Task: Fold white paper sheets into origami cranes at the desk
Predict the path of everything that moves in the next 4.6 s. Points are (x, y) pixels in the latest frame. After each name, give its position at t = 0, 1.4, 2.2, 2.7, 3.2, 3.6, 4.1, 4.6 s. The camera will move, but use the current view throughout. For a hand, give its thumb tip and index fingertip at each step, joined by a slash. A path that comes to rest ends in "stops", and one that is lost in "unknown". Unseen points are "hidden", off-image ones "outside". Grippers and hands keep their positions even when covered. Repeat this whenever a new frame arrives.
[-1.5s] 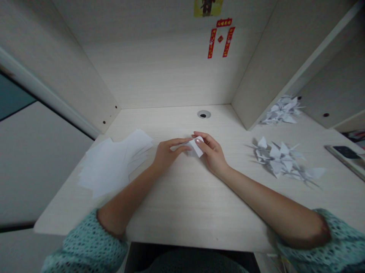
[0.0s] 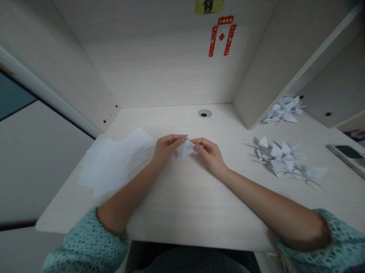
left hand: (186, 139)/(186, 137) (194, 147)/(193, 150) (194, 146)/(188, 154) (190, 142)/(186, 154) (189, 143)/(182, 155) (193, 148)/(192, 155) (192, 149)/(191, 152) (194, 151)/(191, 157)
right hand: (192, 145)/(189, 145) (195, 141)/(194, 142) (194, 142)/(194, 145) (194, 142)/(195, 145) (193, 143)/(196, 150) stops

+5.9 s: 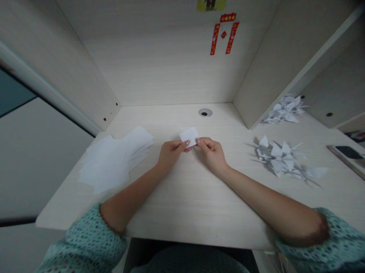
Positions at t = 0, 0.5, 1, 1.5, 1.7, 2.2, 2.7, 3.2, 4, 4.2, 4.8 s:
left hand: (190, 142)/(190, 150) (189, 139)/(185, 149) (186, 139)/(183, 151) (179, 136)/(181, 149) (179, 137)/(181, 149) (180, 136)/(186, 142) (187, 134)/(184, 142) (184, 135)/(182, 143) (189, 140)/(189, 147) (193, 145)/(191, 151) (190, 139)/(190, 143)

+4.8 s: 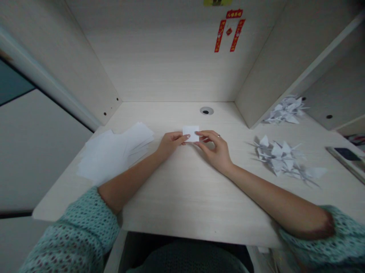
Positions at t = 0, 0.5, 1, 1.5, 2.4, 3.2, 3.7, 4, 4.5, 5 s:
left hand: (191, 136)/(190, 140) (193, 141)/(188, 148) (194, 140)/(193, 140) (191, 138)/(191, 133) stops

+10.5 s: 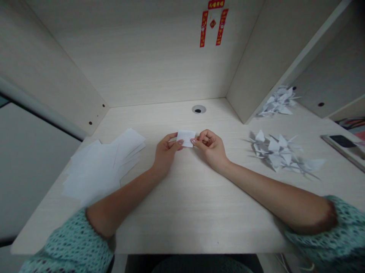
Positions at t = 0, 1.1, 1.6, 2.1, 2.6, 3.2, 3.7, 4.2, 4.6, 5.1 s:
left hand: (185, 141)/(181, 135) (189, 144)/(187, 137) (190, 145)/(188, 138) (187, 143)/(188, 142) (181, 140)/(175, 132) (186, 144)/(186, 135) (182, 140)/(182, 144) (184, 141)/(183, 143) (183, 141)/(181, 140) (183, 141)/(181, 140)
right hand: (191, 141)/(201, 142) (192, 140)/(202, 142) (194, 140)/(201, 142) (194, 143)/(188, 144) (186, 149)/(183, 140) (189, 144)/(186, 136) (187, 148)/(185, 142) (190, 143)/(189, 144) (189, 145)/(190, 143) (189, 144)/(190, 141)

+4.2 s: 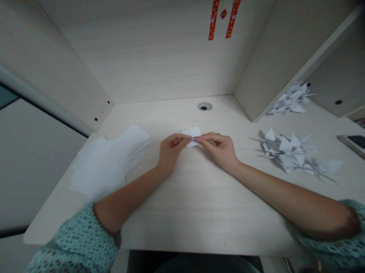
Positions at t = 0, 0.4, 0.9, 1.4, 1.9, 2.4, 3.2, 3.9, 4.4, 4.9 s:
left hand: (191, 138)/(189, 141) (189, 139)/(188, 138) (189, 139)/(188, 138) (187, 136)/(187, 138) (188, 137)/(187, 138) (189, 137)/(187, 139) (188, 138)/(183, 142) (189, 139)/(182, 143) (193, 140)/(184, 140) (191, 139)/(181, 145)

